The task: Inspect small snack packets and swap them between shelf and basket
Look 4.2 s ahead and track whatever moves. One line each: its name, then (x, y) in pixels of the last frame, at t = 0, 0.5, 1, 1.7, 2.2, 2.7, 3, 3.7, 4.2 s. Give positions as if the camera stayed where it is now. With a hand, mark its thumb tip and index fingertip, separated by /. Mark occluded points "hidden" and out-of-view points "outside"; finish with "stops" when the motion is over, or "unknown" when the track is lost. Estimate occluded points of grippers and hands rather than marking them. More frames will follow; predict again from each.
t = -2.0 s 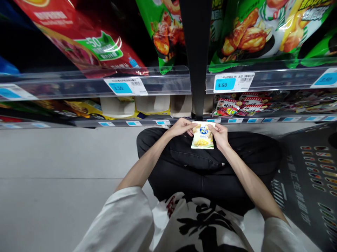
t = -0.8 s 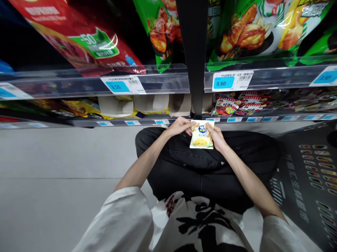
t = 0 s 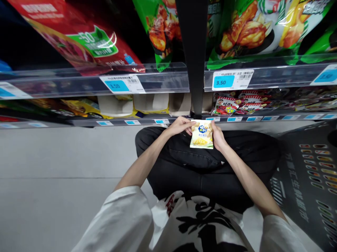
left hand: (196, 124)/(195, 128) (197, 124)/(195, 129) (197, 124)/(195, 129) (196, 123)/(196, 126) (186, 120)/(186, 116) (203, 147)/(201, 126) (194, 142)/(198, 128) (201, 150)/(201, 137) (201, 150)/(200, 137)
right hand: (211, 119)/(206, 127) (211, 119)/(206, 128) (211, 119)/(205, 126) (206, 123)/(204, 127) (205, 124)/(204, 129) (210, 122)/(203, 125) (207, 124)/(203, 124) (207, 125)/(210, 125) (208, 124)/(211, 124)

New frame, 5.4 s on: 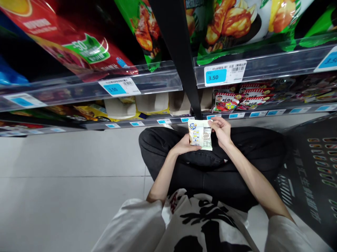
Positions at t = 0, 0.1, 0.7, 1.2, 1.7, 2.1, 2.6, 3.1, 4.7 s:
small pale yellow snack packet: (200, 134) (200, 134) (200, 136) (201, 135) (202, 134) (203, 133) (203, 133) (197, 132) (202, 145)
left hand: (202, 149)/(202, 136) (202, 149)/(202, 136) (201, 150)/(201, 137) (201, 149)/(200, 135) (202, 148)/(200, 129) (202, 147)/(194, 121) (204, 148)/(195, 120) (194, 149)/(197, 125) (208, 154)/(200, 131)
right hand: (209, 121)/(211, 120) (209, 121)/(211, 120) (207, 121)/(208, 122) (206, 123)/(206, 129) (209, 121)/(213, 130) (209, 120)/(211, 129) (210, 121)/(209, 122) (211, 122)/(205, 122) (200, 132)/(202, 126)

